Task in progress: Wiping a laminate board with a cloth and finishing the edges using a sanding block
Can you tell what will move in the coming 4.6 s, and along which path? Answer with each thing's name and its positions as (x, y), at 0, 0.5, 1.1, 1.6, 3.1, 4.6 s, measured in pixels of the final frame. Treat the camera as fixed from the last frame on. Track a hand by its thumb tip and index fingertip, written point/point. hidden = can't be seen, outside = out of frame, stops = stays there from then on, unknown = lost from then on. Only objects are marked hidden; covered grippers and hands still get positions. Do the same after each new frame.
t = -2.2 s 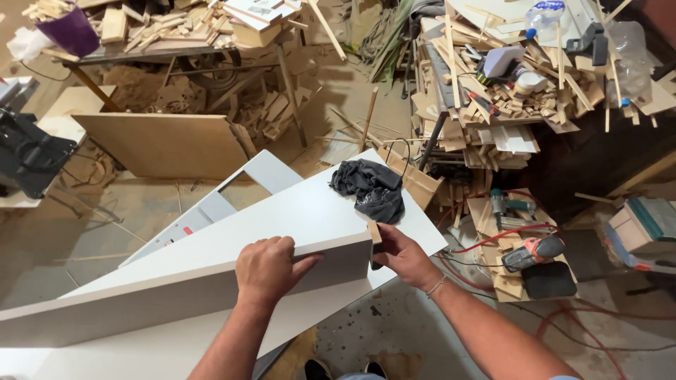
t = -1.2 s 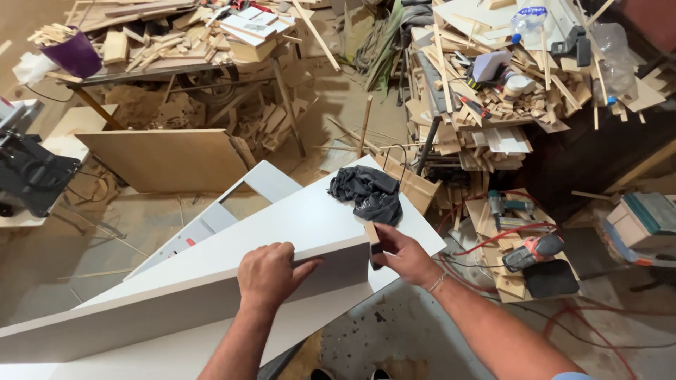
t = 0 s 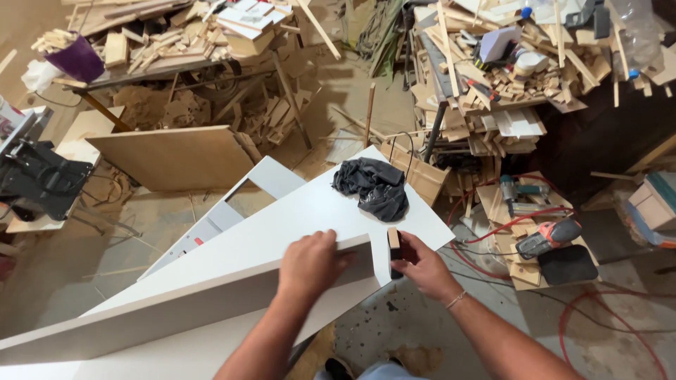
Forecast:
beige laminate board: (195, 303) (182, 309) (169, 315) (178, 313) (199, 318) (103, 166)
sanding block: (395, 251) (380, 229) (377, 232) (379, 232) hidden hidden
left hand: (354, 260)/(336, 235) (344, 259)/(322, 253) (343, 259)/(323, 252) (345, 258)/(324, 253) (167, 309)/(113, 297) (154, 241)/(182, 241)
right hand: (393, 266)/(397, 233) (380, 248)/(380, 209) (378, 253)/(377, 214) (378, 254)/(378, 215) (280, 288)/(265, 252) (147, 256)/(167, 270)

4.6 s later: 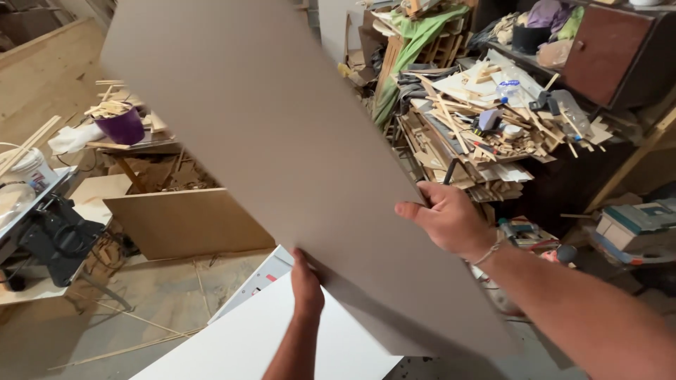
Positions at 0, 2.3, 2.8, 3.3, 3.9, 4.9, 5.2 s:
beige laminate board: (301, 169) (402, 309) (399, 296) (375, 315) (383, 299) (387, 308) (392, 305)
sanding block: hidden (473, 253) (473, 253) (453, 255) (439, 247) (458, 222) (462, 212)
right hand: (398, 209)/(412, 219) (364, 345)/(369, 338) (358, 332)/(358, 314) (448, 268)/(451, 249) (444, 255)/(437, 246) (466, 232)/(448, 214) (467, 225)/(450, 206)

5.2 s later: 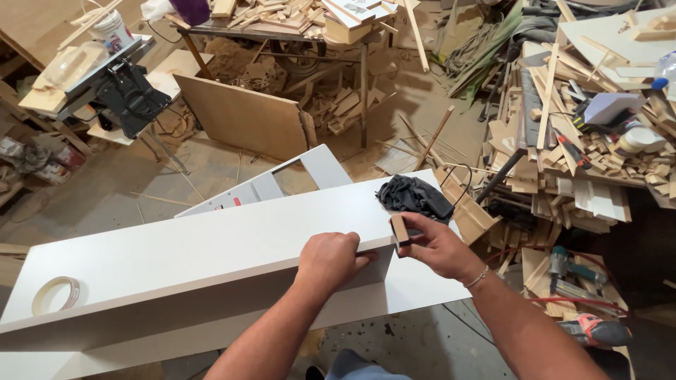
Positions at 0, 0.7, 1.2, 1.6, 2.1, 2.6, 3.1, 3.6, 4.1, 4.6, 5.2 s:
beige laminate board: (206, 301) (241, 300) (249, 298) (252, 292) (250, 289) (244, 291) (241, 293) (240, 294) (236, 306) (205, 319) (224, 328)
sanding block: (399, 233) (396, 242) (395, 243) (394, 239) (391, 247) (390, 236) (390, 255) (386, 261) (395, 266) (411, 266) (434, 262)
left hand: (366, 260)/(349, 253) (365, 264)/(346, 257) (366, 261)/(339, 258) (366, 260)/(339, 259) (366, 260)/(338, 260) (363, 259)/(337, 259) (364, 260)/(336, 259) (361, 259)/(332, 260) (395, 260)/(409, 230) (317, 299)/(287, 301) (326, 320)/(297, 317)
right hand: (399, 252)/(395, 217) (393, 258)/(389, 228) (397, 257)/(388, 230) (395, 254)/(387, 225) (395, 260)/(384, 232) (391, 252)/(384, 221) (393, 264)/(381, 239) (394, 276)/(387, 250) (398, 279)/(400, 261) (412, 276)/(416, 260) (360, 322)/(355, 275)

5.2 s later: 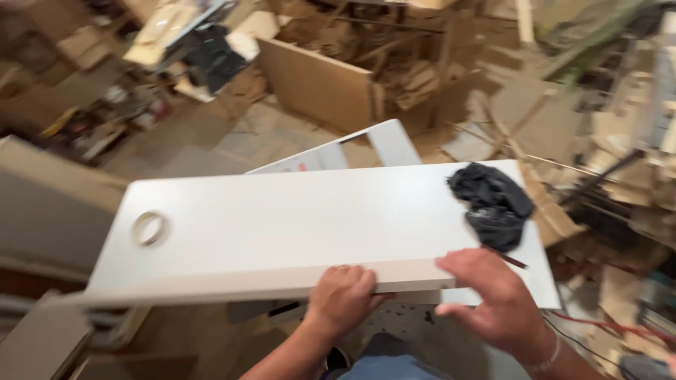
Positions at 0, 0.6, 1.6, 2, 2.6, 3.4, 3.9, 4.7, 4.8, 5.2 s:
beige laminate board: (301, 285) (272, 295) (277, 265) (281, 266) (293, 264) (295, 256) (299, 257) (316, 260) stops
sanding block: (509, 261) (509, 261) (509, 261) (509, 261) (488, 267) (494, 303) (422, 346) (345, 318) (365, 314) (369, 316)
left hand: (394, 297)/(365, 288) (155, 333)/(156, 312) (219, 320)/(224, 295) (208, 305)/(198, 289) (253, 303)/(236, 293) (310, 264)/(308, 232) stops
right hand: (442, 309)/(439, 260) (424, 343)/(406, 310) (404, 315)/(392, 289) (404, 313)/(393, 289) (482, 291)/(496, 255) (484, 296)/(500, 293) (422, 346)/(420, 334) (340, 317)/(354, 305) (359, 317)/(374, 304) (360, 316)/(364, 327)

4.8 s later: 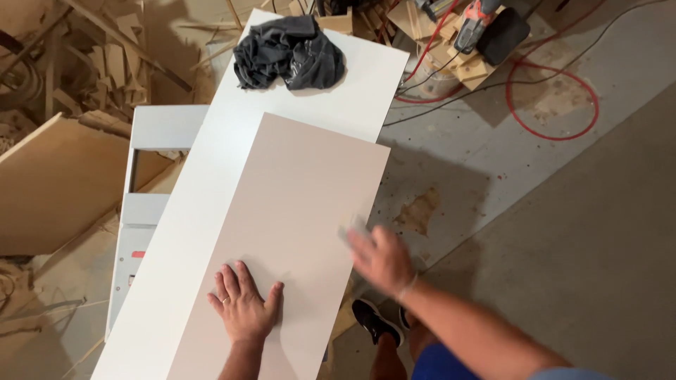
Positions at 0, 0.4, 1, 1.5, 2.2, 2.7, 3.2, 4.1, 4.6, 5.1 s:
beige laminate board: (277, 274) (277, 271) (280, 259) (278, 259) (279, 259) (280, 263) (281, 272) (268, 311) (259, 327) (261, 334)
sanding block: (355, 236) (361, 230) (359, 247) (370, 227) (374, 202) (367, 233) (359, 291) (332, 298) (311, 352) outside
left hand: (279, 284)/(237, 264) (279, 286)/(236, 265) (279, 288)/(236, 265) (280, 289)/(235, 266) (279, 290)/(235, 267) (279, 289)/(235, 265) (281, 289)/(237, 266) outside/(207, 369) stops
right hand: (356, 244)/(349, 223) (356, 243)/(369, 243) (357, 255)/(359, 245) (362, 244)/(363, 216) (369, 215)/(364, 202) (361, 237)/(372, 245) (353, 290)/(339, 284) (353, 278)/(349, 273) (343, 322)/(333, 317) outside

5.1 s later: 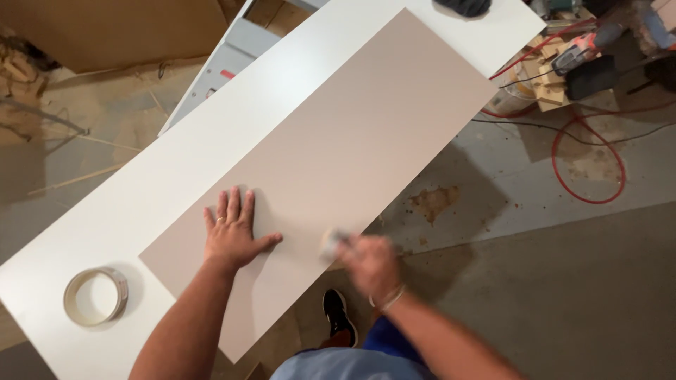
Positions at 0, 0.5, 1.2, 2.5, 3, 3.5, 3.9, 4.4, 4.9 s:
beige laminate board: (317, 185) (316, 185) (312, 182) (315, 188) (307, 201) (305, 207) stops
sanding block: (337, 245) (384, 195) (411, 190) (251, 343) (253, 347) (253, 354) (333, 266) (281, 314) (236, 362)
left hand: (283, 237)/(251, 195) (275, 241)/(245, 194) (269, 244)/(239, 196) (244, 264)/(227, 210) stops
right hand: (347, 250)/(341, 243) (394, 198)/(398, 192) (418, 189)/(411, 181) (256, 349)/(251, 342) (262, 349)/(253, 349) (252, 369)/(242, 366) (330, 287)/(322, 279) (278, 328)/(282, 325) (238, 367)/(239, 361)

